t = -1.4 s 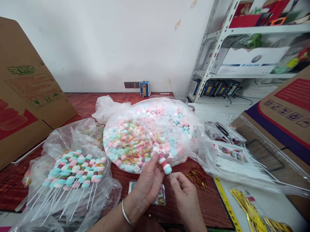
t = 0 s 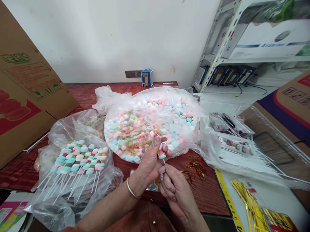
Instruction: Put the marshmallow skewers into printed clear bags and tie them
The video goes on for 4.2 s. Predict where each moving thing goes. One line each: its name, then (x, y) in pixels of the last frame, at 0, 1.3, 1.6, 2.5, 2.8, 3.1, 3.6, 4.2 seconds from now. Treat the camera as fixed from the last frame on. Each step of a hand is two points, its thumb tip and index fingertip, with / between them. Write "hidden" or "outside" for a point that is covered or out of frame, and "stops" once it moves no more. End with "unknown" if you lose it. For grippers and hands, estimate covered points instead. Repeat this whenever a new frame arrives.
pastel marshmallow skewer: (159, 148) (174, 162) (176, 167) (173, 176) (173, 171) (185, 179) (186, 172) (188, 172)
printed clear bag: (157, 144) (174, 161) (176, 166) (175, 175) (174, 170) (187, 178) (188, 171) (190, 171)
gold twist tie: hidden hidden hidden (191, 177) (194, 179) (184, 179) (176, 180) (177, 178)
left hand: (158, 136)/(163, 137) (182, 173)/(188, 173) (181, 184)/(187, 184) (166, 180)/(167, 183) (162, 175)/(164, 177) (170, 178)/(174, 180) (177, 176)/(176, 179) (174, 179)/(180, 176)
right hand: (168, 165)/(163, 173) (182, 180)/(176, 179) (180, 189)/(177, 195) (198, 185)/(194, 188) (202, 186)/(200, 190) (188, 187)/(186, 194) (179, 182)/(177, 185) (179, 178)/(177, 183)

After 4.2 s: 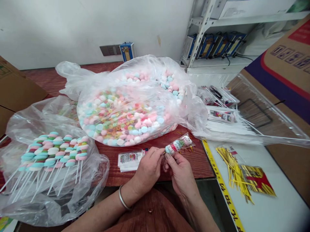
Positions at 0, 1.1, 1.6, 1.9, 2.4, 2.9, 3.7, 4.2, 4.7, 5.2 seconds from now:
pastel marshmallow skewer: (175, 146) (167, 180) hidden hidden hidden hidden hidden hidden hidden hidden
printed clear bag: (177, 145) (166, 182) hidden hidden hidden hidden hidden hidden hidden hidden
gold twist tie: (164, 153) (176, 161) hidden hidden hidden hidden hidden hidden hidden hidden
printed clear bag: (131, 157) (131, 157) (131, 157) (131, 157) (131, 156) (138, 155) (138, 160) (134, 158) (131, 155) (129, 152)
pastel marshmallow skewer: (82, 151) (82, 151) (82, 151) (82, 151) (82, 151) (82, 151) (82, 151) (82, 151) (82, 151) (135, 126)
left hand: (161, 155)/(167, 152) (166, 173)/(182, 179) unknown
right hand: (166, 153)/(165, 158) (178, 166)/(181, 173) (140, 162)/(138, 162) (146, 153)/(143, 153) (152, 157)/(146, 155) (150, 156)/(150, 153) (153, 160)/(156, 174) (147, 167)/(144, 158) (76, 170)/(78, 163) (117, 157)/(115, 157)

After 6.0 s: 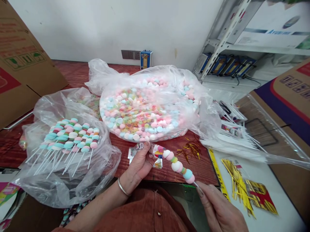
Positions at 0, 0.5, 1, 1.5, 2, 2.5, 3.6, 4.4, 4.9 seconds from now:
printed clear bag: (149, 149) (150, 149) (150, 150) (148, 151) (147, 147) (149, 146) (151, 141) stops
pastel marshmallow skewer: (178, 167) (181, 167) (177, 169) (165, 171) (160, 165) (161, 163) (163, 158) (163, 157) (163, 154)
left hand: (150, 142)/(148, 145) (149, 142)/(148, 147) (154, 144)/(149, 146) (153, 142)/(153, 143) (153, 138)/(151, 142) (153, 136)/(154, 139) (153, 133)/(157, 138) (153, 133)/(160, 141) (156, 136)/(160, 136)
right hand: (199, 195)/(191, 181) (204, 197)/(195, 182) (200, 199)/(192, 183) (185, 189)/(180, 200) (175, 188)/(173, 195) (175, 186)/(171, 193) (175, 177)/(173, 184) (175, 176)/(171, 179) (173, 166)/(169, 175)

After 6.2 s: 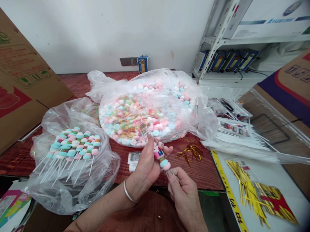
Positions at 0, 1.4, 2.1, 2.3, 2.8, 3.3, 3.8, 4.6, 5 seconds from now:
printed clear bag: (152, 142) (155, 142) (159, 141) (159, 142) (160, 143) (159, 143) (159, 147) (154, 150) (167, 162)
pastel marshmallow skewer: (160, 156) (161, 153) (164, 151) (163, 151) (161, 147) (160, 145) (160, 149) (153, 151) (166, 162)
gold twist tie: hidden hidden hidden hidden hidden hidden hidden (187, 159) (179, 160)
left hand: (153, 134)/(158, 143) (156, 133)/(162, 136) (160, 135)/(165, 139) (161, 134)/(165, 140) (165, 140)/(171, 144) (173, 155)/(177, 150) (171, 161)/(174, 158) (154, 158)/(155, 157) (151, 161)/(161, 161)
right hand: (167, 171)/(168, 184) (171, 175)/(168, 177) (171, 167)/(171, 179) (172, 169)/(170, 176) (172, 165)/(167, 172) (174, 158)/(171, 161) (170, 163)/(168, 164) (192, 166)/(189, 170) (182, 166)/(180, 172)

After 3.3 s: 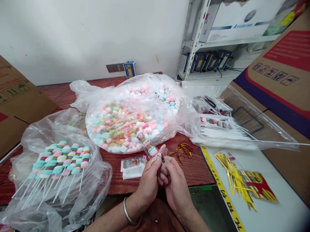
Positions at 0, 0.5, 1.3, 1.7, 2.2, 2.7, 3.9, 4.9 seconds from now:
printed clear bag: (149, 146) (149, 150) (146, 154) (159, 164) (165, 155) (165, 157) (168, 152) (164, 162)
pastel marshmallow skewer: (150, 148) (150, 152) (145, 155) (158, 164) (163, 155) (164, 157) (166, 153) (164, 162)
gold twist tie: hidden hidden (179, 158) (170, 160) (155, 163) (157, 163) (157, 160) (169, 159)
left hand: (163, 156)/(167, 151) (161, 162)/(165, 159) (146, 162)/(147, 161) (143, 165)/(153, 163) (149, 161)/(155, 158) (151, 164)/(157, 153) (153, 164)/(159, 157) (156, 170)/(170, 172)
right hand: (163, 159)/(162, 162) (160, 164)/(160, 166) (184, 164)/(182, 168) (173, 166)/(172, 172) (158, 166)/(159, 171) (158, 164)/(163, 173) (157, 161)/(157, 165) (165, 165)/(167, 172)

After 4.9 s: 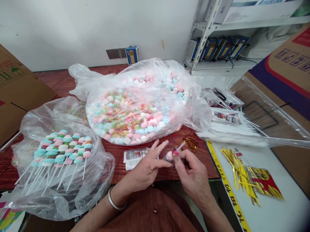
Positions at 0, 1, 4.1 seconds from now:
printed clear bag: (170, 157) outside hidden
pastel marshmallow skewer: (170, 157) outside hidden
printed clear bag: (136, 154) (138, 155) (124, 157)
left hand: (160, 164)/(175, 166) outside (126, 154)/(123, 158)
right hand: (171, 159)/(173, 166) (151, 150)/(149, 150) (135, 158)/(141, 164)

